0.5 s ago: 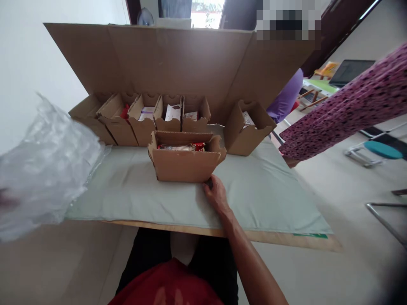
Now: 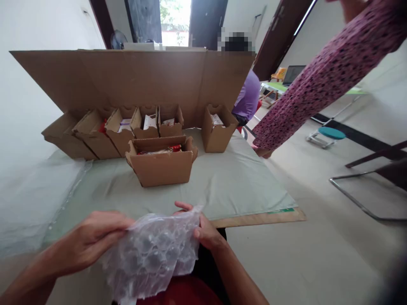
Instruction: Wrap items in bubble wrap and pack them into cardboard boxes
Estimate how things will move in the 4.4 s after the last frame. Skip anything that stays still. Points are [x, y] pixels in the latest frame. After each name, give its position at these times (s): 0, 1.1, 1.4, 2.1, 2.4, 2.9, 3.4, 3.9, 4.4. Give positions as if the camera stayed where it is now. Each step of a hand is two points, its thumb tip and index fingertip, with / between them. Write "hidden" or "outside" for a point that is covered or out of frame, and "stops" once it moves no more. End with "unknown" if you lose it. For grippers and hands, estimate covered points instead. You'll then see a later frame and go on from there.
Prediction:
bubble wrap sheet: [153, 252] [179, 204] [188, 202] [173, 203] [172, 204] [181, 206] [183, 214] [178, 193] [174, 201]
left hand: [115, 234]/[130, 230] [143, 211]/[135, 218] [152, 208]/[147, 208] [206, 226]/[208, 216] [192, 217]/[196, 215] [144, 161]/[148, 147] [147, 176]/[150, 173] [173, 208]/[181, 199] [193, 219]/[196, 206]
right hand: [195, 230]/[176, 205] [215, 192]/[218, 188] [221, 193]/[225, 194] [199, 206]/[201, 196] [202, 201]/[196, 196] [203, 194]/[204, 181] [202, 192]/[206, 189] [200, 192]/[205, 186] [192, 195]/[201, 185]

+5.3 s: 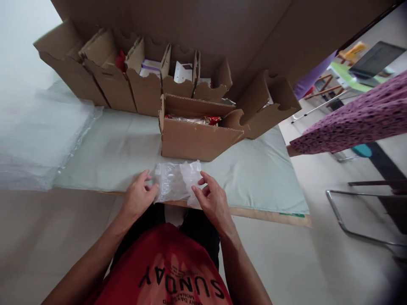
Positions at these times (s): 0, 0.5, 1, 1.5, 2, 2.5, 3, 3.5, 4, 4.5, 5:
bubble wrap sheet: [177, 182] [181, 180] [181, 179] [181, 184] [216, 185] [210, 189] [211, 190] [204, 185] [199, 180] [187, 173] [191, 178]
left hand: [156, 183]/[150, 171] [172, 177]/[164, 180] [183, 178]/[176, 173] [185, 182]/[176, 173] [204, 180]/[199, 177] [185, 178]/[178, 178] [171, 181]/[162, 167] [187, 201]/[191, 189] [204, 209]/[208, 201] [183, 201]/[190, 197] [196, 190]/[198, 193]
right hand: [195, 186]/[197, 173] [199, 184]/[197, 173] [188, 185]/[197, 170] [188, 195]/[200, 169] [262, 205]/[269, 192] [224, 186]/[225, 176] [251, 193]/[257, 184] [254, 197]/[255, 193] [243, 198]/[246, 186] [189, 188]/[188, 176] [215, 176]/[217, 171]

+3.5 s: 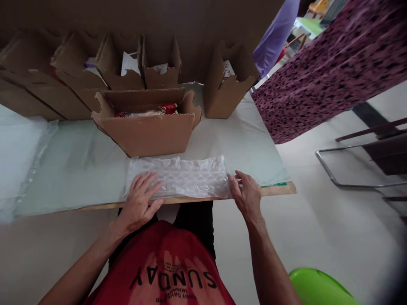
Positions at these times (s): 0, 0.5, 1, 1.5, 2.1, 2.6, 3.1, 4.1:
bubble wrap sheet: [178, 177] [166, 174] [155, 169] [160, 174] [160, 173] [160, 170] [159, 171] [144, 173]
left hand: [160, 197]/[164, 184] [179, 201]/[183, 192] [151, 199]/[159, 193] [164, 185]/[170, 186] [166, 185]/[172, 183] [160, 181]/[164, 174] [163, 183]/[168, 177] [142, 175]/[138, 171]
right hand: [230, 177]/[233, 172] [206, 182]/[209, 169] [161, 184]/[160, 172] [182, 166]/[188, 160] [176, 171]/[187, 154] [179, 168]/[186, 153] [178, 170]/[188, 154] [151, 179]/[146, 161]

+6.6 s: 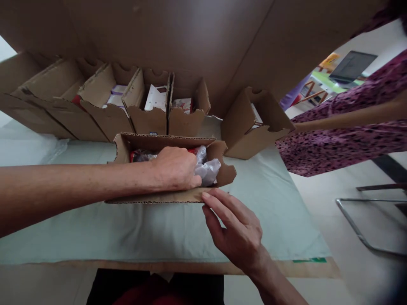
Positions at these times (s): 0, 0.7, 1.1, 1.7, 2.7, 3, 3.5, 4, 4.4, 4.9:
bubble wrap sheet: [206, 168] [208, 169] [206, 170] [216, 226] stops
cardboard box with red cracker bag: [173, 174] [172, 171] [171, 171] [170, 171] [182, 194] [181, 200] [163, 201] [168, 198] [194, 198] [187, 202]
left hand: [197, 175]/[184, 174] [202, 169]/[195, 165] [203, 170]/[198, 165] [71, 169]/[85, 151] [151, 227]/[148, 194] [143, 239]/[138, 201] [131, 245]/[126, 203] [136, 244]/[129, 194] [146, 243]/[140, 188] [140, 244]/[136, 199]
right hand: [209, 204]/[202, 197] [209, 205]/[199, 195] [207, 202]/[199, 193] [221, 201]/[229, 180] [198, 236]/[202, 209] [195, 248]/[201, 216] [188, 259]/[199, 218] [198, 253]/[200, 213] [215, 245]/[213, 205] [210, 258]/[210, 216]

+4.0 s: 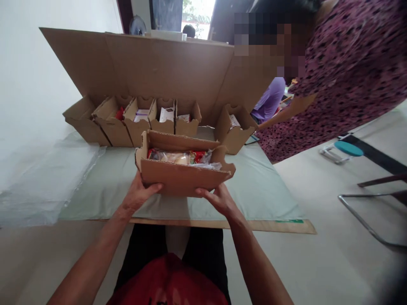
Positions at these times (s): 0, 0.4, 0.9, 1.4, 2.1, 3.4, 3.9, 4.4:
cardboard box with red cracker bag: [183, 166] [198, 164] [195, 167] [193, 170] [195, 164] [200, 170] [226, 170] [221, 138]
left hand: [168, 185]/[160, 167] [174, 183]/[166, 163] [170, 186]/[164, 170] [169, 192]/[166, 184] [170, 182]/[162, 168] [179, 198]/[170, 182] [214, 207]/[205, 181] unknown
right hand: [202, 188]/[203, 176] [211, 181]/[209, 170] [208, 187]/[208, 175] [205, 192]/[206, 186] [205, 178]/[207, 167] [213, 198]/[221, 177] [224, 205]/[231, 193] [218, 161]/[224, 155]

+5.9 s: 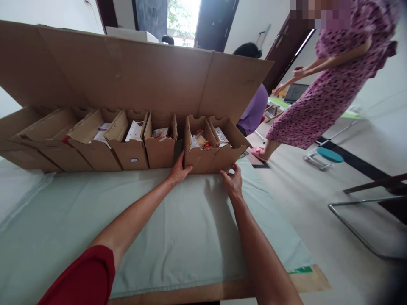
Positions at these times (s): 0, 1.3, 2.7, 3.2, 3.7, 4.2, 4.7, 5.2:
cardboard box with red cracker bag: [200, 147] [178, 144] stops
cardboard box with white-red packet: [160, 141] [187, 247] [129, 212] [127, 210] [152, 204] [160, 180] [172, 178] [171, 173]
left hand: [192, 166]/[184, 150] [106, 220]/[120, 198] [82, 239]/[85, 207] [94, 233]/[96, 226] [110, 235]/[99, 200] [131, 205]/[123, 173] [147, 197]/[143, 174] [150, 189]/[143, 167]
right hand: [222, 170]/[231, 163] [259, 281]/[259, 246] [158, 201]/[152, 197] [161, 201]/[157, 194] [184, 234]/[190, 218] [173, 206]/[182, 199] [186, 201]/[192, 195] [185, 194]/[191, 189]

